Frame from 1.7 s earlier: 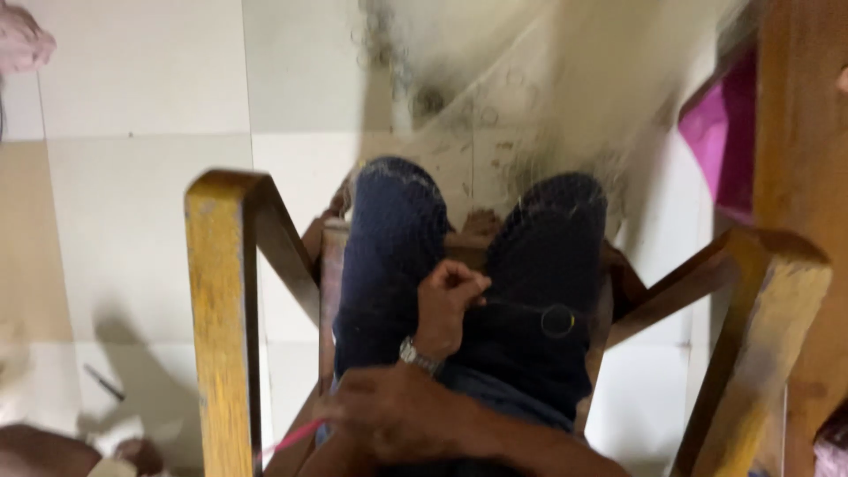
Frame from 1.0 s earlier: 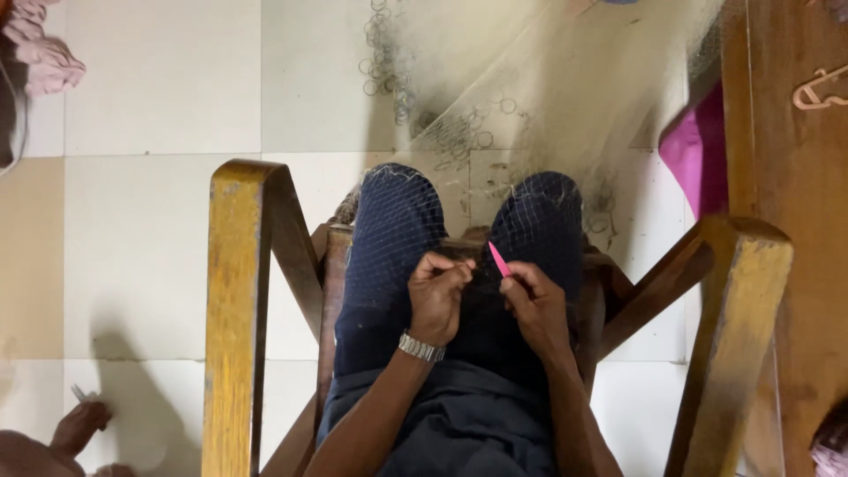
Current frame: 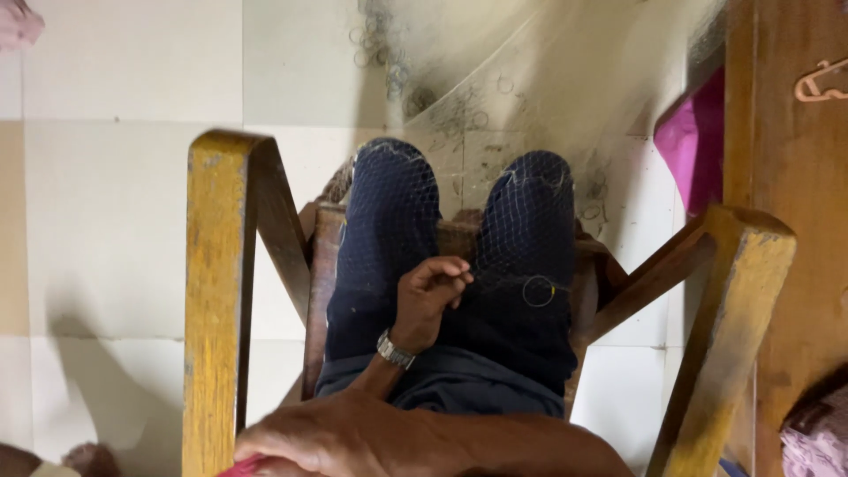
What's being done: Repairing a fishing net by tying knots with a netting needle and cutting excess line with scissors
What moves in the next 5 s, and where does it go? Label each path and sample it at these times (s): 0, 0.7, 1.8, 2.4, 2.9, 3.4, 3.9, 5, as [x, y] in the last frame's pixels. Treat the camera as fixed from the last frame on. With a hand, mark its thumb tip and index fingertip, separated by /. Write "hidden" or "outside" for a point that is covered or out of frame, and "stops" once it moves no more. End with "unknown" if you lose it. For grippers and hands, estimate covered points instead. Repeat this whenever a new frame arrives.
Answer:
pink netting needle: [244, 468] [310, 341] [470, 247] [438, 257] [413, 272] [241, 420] [228, 417] [189, 339]
translucent fishing net: [506, 139] [486, 157] [479, 143] [483, 136] [486, 136] [483, 137] [489, 142] [491, 142]
left hand: [464, 284]/[458, 277] [442, 264]/[439, 261] [438, 266]/[439, 274] [442, 270]/[444, 272] [445, 270]/[445, 274] [437, 266]/[442, 269] [458, 277]/[449, 266] [466, 278]/[452, 263]
right hand: [262, 472]/[244, 461] [373, 321]/[353, 322] [496, 239]/[491, 244] [450, 248]/[440, 239] [432, 261]/[425, 248] [268, 394]/[254, 399] [239, 396]/[237, 394] [229, 313]/[223, 315]

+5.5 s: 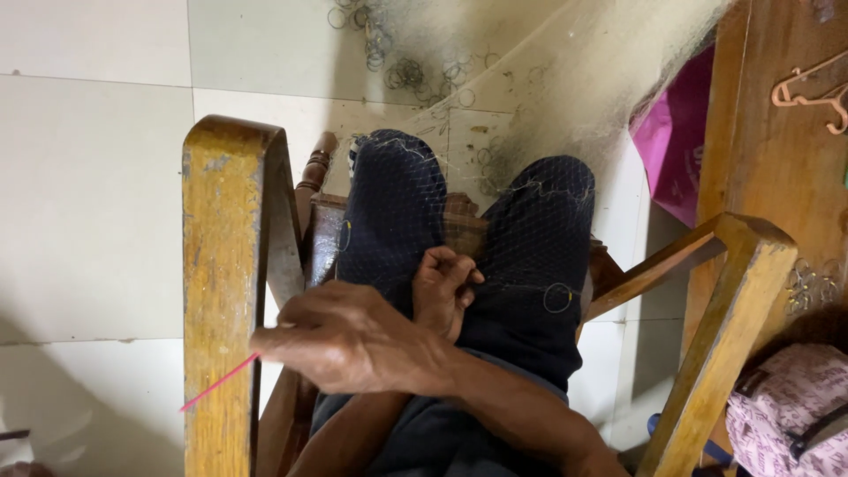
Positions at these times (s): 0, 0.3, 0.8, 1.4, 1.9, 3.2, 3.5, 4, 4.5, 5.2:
pink netting needle: [224, 380] [251, 361] [235, 373] [260, 358] [254, 359] [308, 312] [277, 362] [265, 396] [251, 386] [231, 394]
translucent fishing net: [514, 138] [514, 138] [514, 138] [516, 137] [516, 136] [524, 138] [520, 142] [524, 154] [519, 152] [513, 144]
left hand: [470, 263]/[453, 260] [473, 268]/[460, 264] [472, 251]/[460, 246] [474, 252]/[463, 248] [483, 264]/[466, 249] [469, 271]/[453, 265] [470, 249]/[454, 245] [493, 265]/[473, 247] [496, 268]/[477, 255] [504, 261]/[501, 256]
right hand: [274, 332]/[263, 344] [294, 334]/[261, 329] [283, 338]/[246, 334] [308, 330]/[272, 326] [300, 332]/[270, 327] [344, 300]/[323, 282] [322, 336]/[297, 332] [319, 345]/[303, 354] [300, 345]/[285, 346] [285, 345]/[263, 354]

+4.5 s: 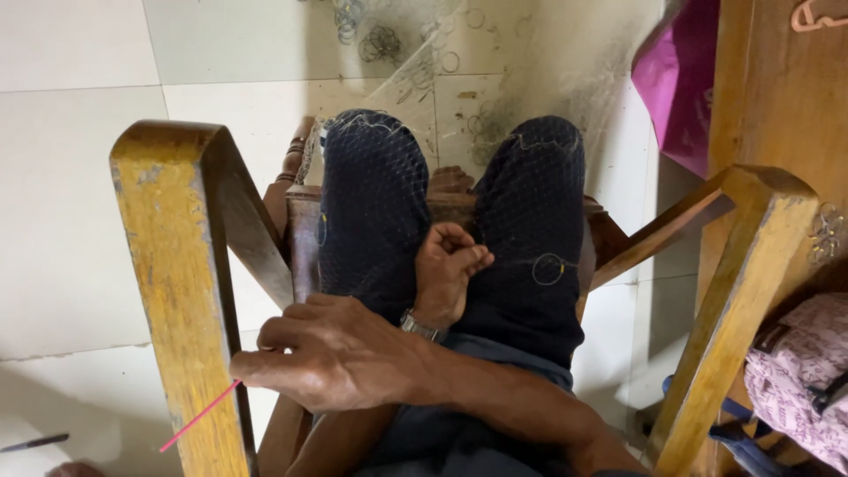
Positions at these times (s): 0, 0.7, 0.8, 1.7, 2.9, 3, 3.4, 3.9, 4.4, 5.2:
pink netting needle: [205, 412] [190, 421] [186, 424] [197, 442] [200, 443] [196, 443] [172, 426] [190, 466] [226, 442] [225, 476]
translucent fishing net: [498, 119] [490, 111] [492, 110] [494, 116] [488, 111] [486, 110] [488, 105] [498, 125] [503, 116] [508, 131]
left hand: [483, 248]/[463, 236] [491, 241]/[488, 234] [492, 242]/[489, 241] [466, 237]/[458, 243] [461, 246]/[469, 235] [467, 246]/[470, 234] [467, 242]/[464, 244] [457, 245]/[453, 244] [453, 235]/[448, 240] [454, 251]/[446, 249]
right hand: [259, 362]/[240, 365] [247, 361]/[220, 375] [243, 369]/[222, 379] [265, 371]/[236, 390] [237, 454]/[221, 417] [228, 421]/[215, 419] [238, 382]/[211, 381] [255, 392]/[230, 410] [274, 395]/[256, 402] [276, 420]/[261, 426]

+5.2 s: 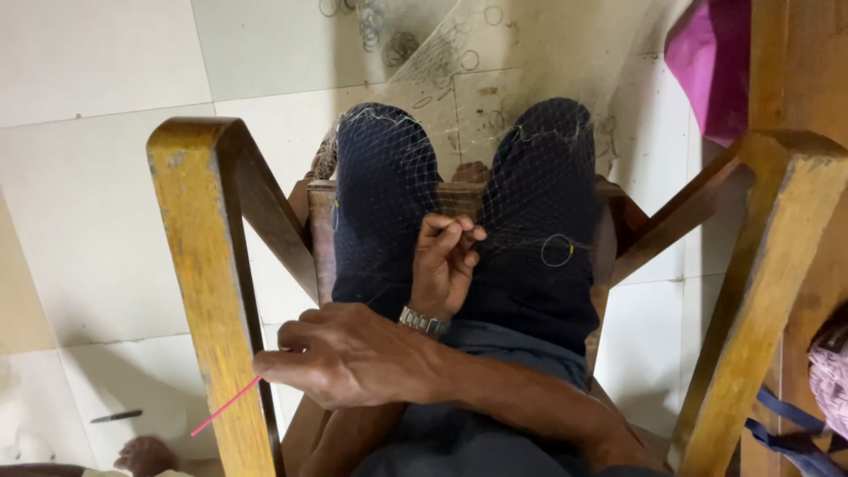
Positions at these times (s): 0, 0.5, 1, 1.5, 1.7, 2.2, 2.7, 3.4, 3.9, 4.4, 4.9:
pink netting needle: [229, 403] [215, 426] [212, 393] [202, 430] [185, 427] [199, 465] [176, 455] [176, 410] [172, 402] [453, 186] [489, 225]
translucent fishing net: [506, 109] [506, 114] [500, 113] [507, 106] [512, 107] [513, 108] [511, 104] [504, 100] [501, 96] [502, 93] [492, 85]
left hand: [458, 229]/[450, 227] [449, 227]/[444, 228] [446, 230]/[438, 232] [455, 237]/[448, 232] [450, 238]/[447, 232] [448, 243]/[445, 236] [460, 245]/[455, 238] [467, 244]/[465, 247] [461, 242]/[463, 245] [460, 233]/[461, 234] [454, 230]/[456, 229]
right hand: [276, 361]/[261, 364] [271, 388]/[245, 392] [263, 360]/[249, 356] [263, 391]/[246, 391] [242, 383]/[217, 386] [254, 430]/[225, 430] [236, 411]/[212, 414] [237, 378]/[216, 377] [223, 375]/[213, 371] [489, 178]/[480, 177] [519, 222]/[512, 216]

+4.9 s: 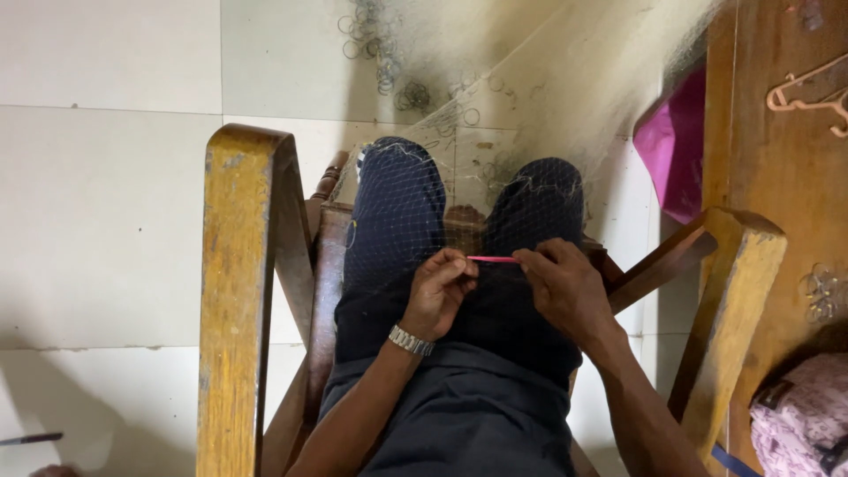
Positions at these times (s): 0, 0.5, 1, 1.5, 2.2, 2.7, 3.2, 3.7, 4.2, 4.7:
pink netting needle: [497, 260] [528, 206] [335, 252] [470, 125] [489, 274] [478, 263] [442, 223] [264, 443] [232, 438] [218, 436]
translucent fishing net: [510, 140] [523, 143] [523, 140] [503, 139] [518, 147] stops
right hand: [525, 260]/[519, 254] [539, 237]/[528, 235] [365, 233]/[342, 230] [502, 142]/[492, 130] [517, 288]/[507, 276] [502, 282]/[495, 266] [455, 236]/[460, 232] [293, 449]/[281, 413] [248, 442]/[231, 433] [288, 393]/[281, 391]

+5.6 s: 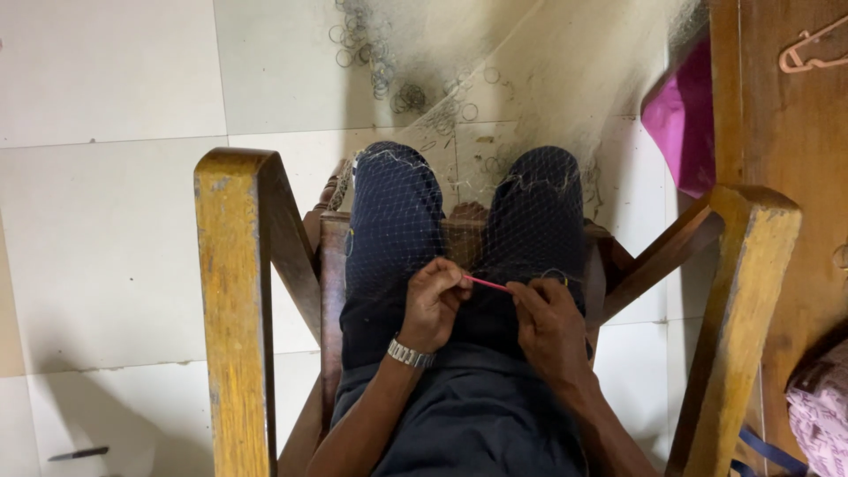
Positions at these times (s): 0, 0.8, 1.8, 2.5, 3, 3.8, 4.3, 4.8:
pink netting needle: [490, 284] [435, 229] [452, 240] [499, 232] [482, 250] [410, 369] outside outside
left hand: [457, 271]/[457, 275] [467, 263]/[467, 263] [466, 260]/[465, 264] [466, 262]/[465, 262] [464, 263]/[464, 266] [458, 277]/[456, 281] [450, 263]/[448, 241] [429, 248]/[432, 244]
right hand: [517, 294]/[510, 284] [451, 249]/[456, 231] [476, 222]/[462, 229] [489, 246]/[481, 244] [483, 260]/[473, 251] unknown

